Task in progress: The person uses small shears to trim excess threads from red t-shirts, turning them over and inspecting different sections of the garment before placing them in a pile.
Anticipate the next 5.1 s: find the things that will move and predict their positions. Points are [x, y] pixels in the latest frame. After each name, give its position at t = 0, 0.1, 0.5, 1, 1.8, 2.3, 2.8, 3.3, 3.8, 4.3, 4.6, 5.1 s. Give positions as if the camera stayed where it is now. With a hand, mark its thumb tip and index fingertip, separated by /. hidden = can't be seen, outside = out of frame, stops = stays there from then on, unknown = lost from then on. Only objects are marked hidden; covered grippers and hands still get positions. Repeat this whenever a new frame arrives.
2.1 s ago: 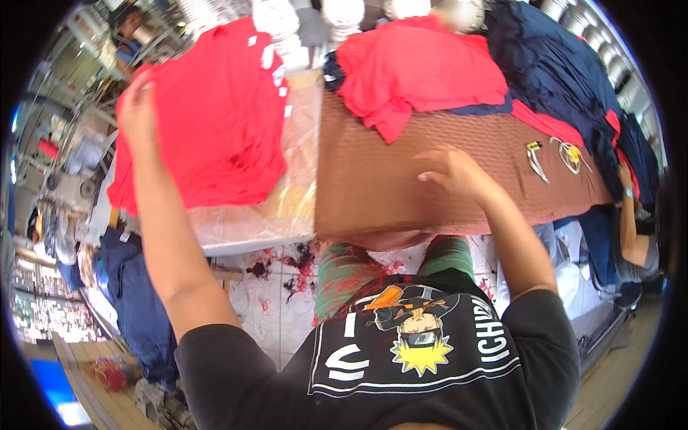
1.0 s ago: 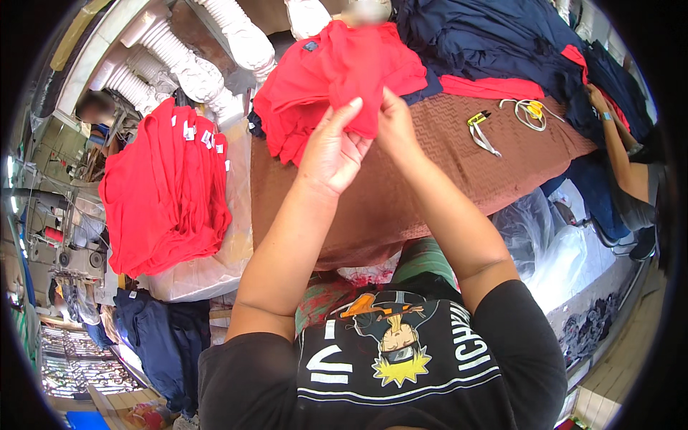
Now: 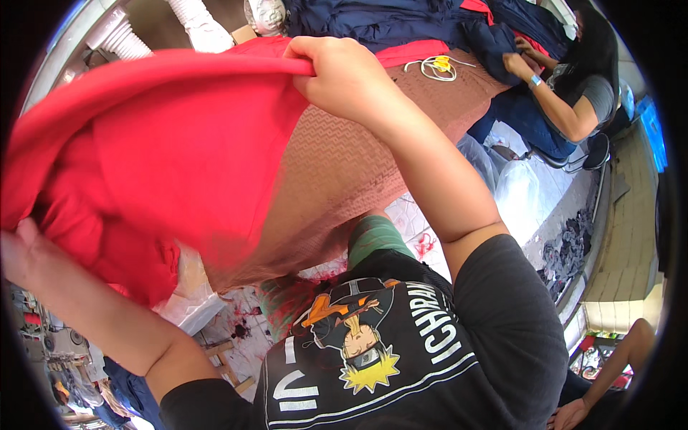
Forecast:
red t-shirt: [172, 150] [173, 183] [255, 165] [279, 172] [273, 191] [261, 197] [262, 210] [262, 210] [280, 187] [261, 196] [253, 194] [246, 184]
small yellow-handled shears: [379, 87] [379, 87] [379, 87] [386, 92] [396, 100] [301, 165] [309, 170] [322, 137] [400, 100] [359, 152] [330, 205] [319, 193]
right hand: [297, 80]/[293, 63] [296, 104]/[283, 97] [345, 130]/[343, 121] [377, 93]/[388, 87] [393, 90]/[389, 83] [293, 174]/[297, 168] [305, 180]/[306, 177] [308, 148]/[310, 150] [384, 111]/[381, 119] [340, 159]/[337, 160] [326, 212]/[322, 199] [322, 200]/[310, 184]

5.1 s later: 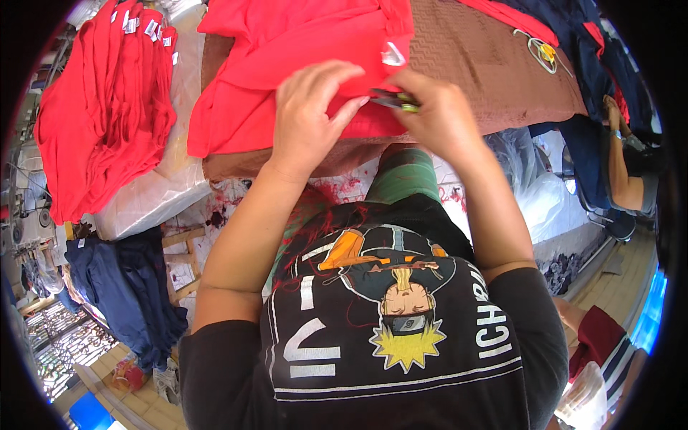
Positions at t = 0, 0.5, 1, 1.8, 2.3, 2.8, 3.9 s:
red t-shirt: [296, 54] [316, 52] [348, 75] [356, 57] [358, 59] [358, 37] [351, 30]
small yellow-handled shears: [396, 100] [451, 58] [518, 70] [335, 84] [338, 93] [315, 101] [310, 95]
left hand: [354, 99]/[353, 76] [265, 122]/[267, 88] [261, 146]/[262, 133] [320, 113]/[313, 102] [319, 107]/[315, 100] [295, 103]/[293, 96] [290, 108]/[287, 102]
right hand: [394, 110]/[389, 85] [430, 58]/[411, 30] [505, 64]/[495, 49] [327, 91]/[329, 83] [328, 97]/[332, 89] [302, 114]/[311, 96] [297, 109]/[302, 91]

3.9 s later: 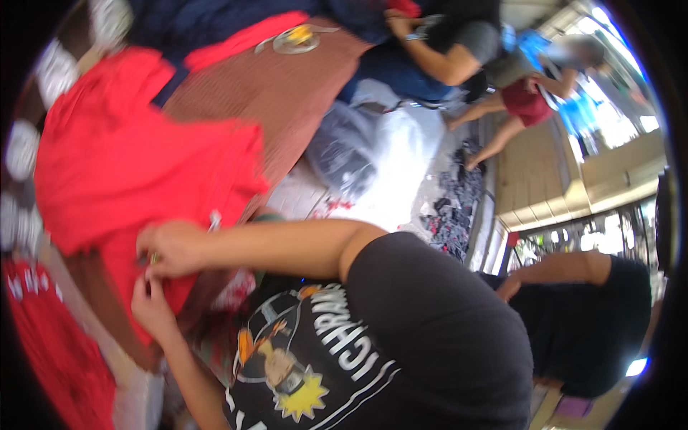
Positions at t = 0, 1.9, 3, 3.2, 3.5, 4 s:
red t-shirt: [145, 172] [160, 218] [151, 215] [152, 216] [152, 218] [147, 221]
small yellow-handled shears: [152, 257] [180, 175] [168, 260] [169, 258] [168, 263] [165, 270]
left hand: [151, 271]/[148, 267] [143, 274]/[133, 273] [163, 283]/[156, 278] [152, 281]/[152, 279] [149, 279]/[150, 278] [159, 296]/[153, 295]
right hand: [152, 276]/[146, 258] [183, 184]/[176, 174] [166, 266]/[162, 261] [171, 266]/[166, 262] [168, 272]/[162, 264] [170, 271]/[161, 264]

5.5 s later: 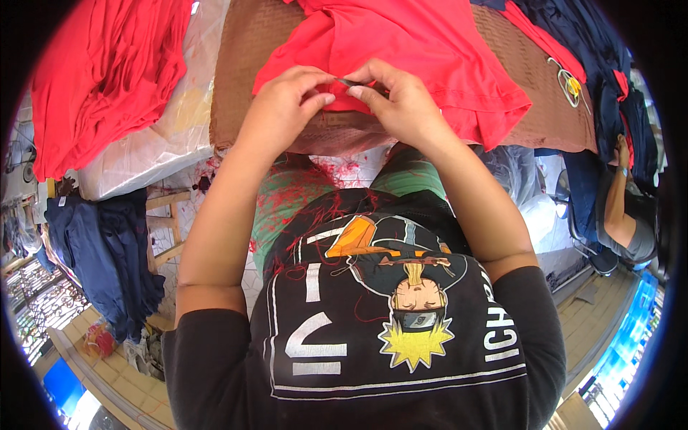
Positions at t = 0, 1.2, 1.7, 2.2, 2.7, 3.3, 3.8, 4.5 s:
red t-shirt: [392, 48] [392, 48] [395, 49] [392, 34] [387, 45] [405, 40] stops
small yellow-handled shears: [359, 85] [356, 86] [355, 94] [384, 97] [474, 82] [430, 68] [402, 81] [402, 76]
left hand: [328, 98]/[326, 83] [304, 105]/[306, 103] [320, 90]/[317, 84] [302, 105]/[306, 98] [250, 49]/[260, 48] [368, 79]/[379, 67] [363, 78]/[360, 72] [378, 99]/[387, 88]
right hand: [355, 90]/[353, 83] [354, 92]/[350, 84] [353, 99]/[349, 90] [372, 104]/[372, 81] [455, 83]/[454, 77] [415, 66]/[415, 55] [397, 86]/[393, 75] [400, 83]/[397, 77]

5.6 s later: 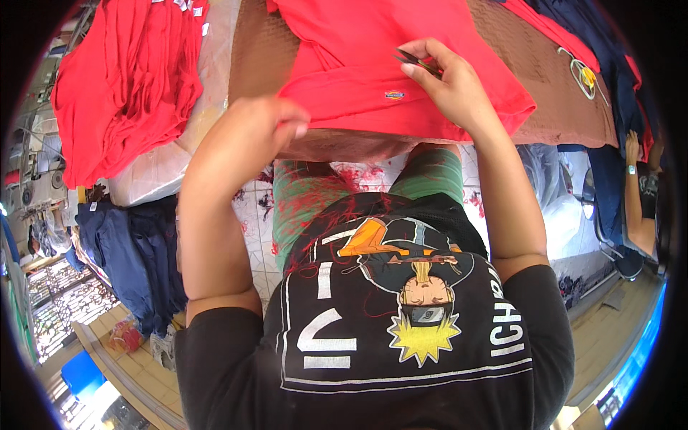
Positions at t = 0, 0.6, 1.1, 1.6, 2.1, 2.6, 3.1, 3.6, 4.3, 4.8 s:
red t-shirt: [387, 59] [387, 34] [390, 42] [390, 35] [375, 48] [349, 31] outside outside [335, 76] [345, 78]
small yellow-handled shears: [421, 63] [357, 66] [332, 73] [346, 71] [383, 46] [558, 65] outside [537, 10] [487, 105] [492, 130]
left hand: [303, 127]/[295, 118] [314, 70]/[313, 72] [310, 71]/[312, 71] [317, 77]/[315, 75] [213, 82]/[244, 84] [126, 61]/[118, 59] [351, 115]/[331, 73] [197, 103]/[205, 88] [427, 104]/[430, 90] [416, 143]/[421, 137]
right hand: [401, 69]/[399, 54] [348, 71]/[345, 62] [325, 78]/[328, 69] [336, 77]/[339, 67] [375, 55]/[376, 44] [551, 63]/[553, 54] outside [516, 4]/outside [476, 103]/[474, 89] [472, 127]/[468, 125]

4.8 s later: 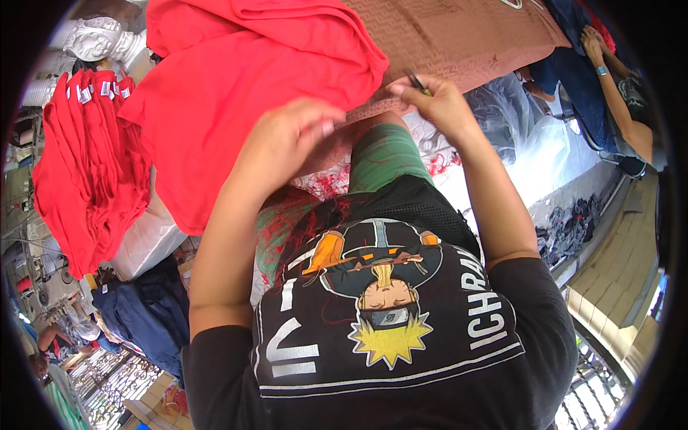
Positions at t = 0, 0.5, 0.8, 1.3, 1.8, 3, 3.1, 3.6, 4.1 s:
red t-shirt: [242, 102] [245, 104] [239, 107] [244, 104] [243, 99] [238, 58] [238, 56] [224, 88] [236, 89]
small yellow-handled shears: [418, 84] [398, 101] [400, 105] [393, 130] [386, 110] [394, 55] [393, 58] [386, 42] [402, 57]
left hand: [332, 131]/[337, 122] [347, 123]/[348, 115] [355, 98]/[361, 86] [365, 119]/[361, 113] [361, 117]/[359, 109] [368, 66]/[371, 58] [368, 69]/[369, 64] [368, 66]/[367, 57] [346, 75]/[351, 78]
right hand: [395, 90]/[393, 89] [377, 111]/[378, 116] [379, 115]/[380, 118] [375, 136]/[373, 128] [388, 119]/[384, 99] [379, 64]/[380, 63] [377, 62]/[379, 60] [367, 52]/[378, 76] [375, 67]/[374, 64]

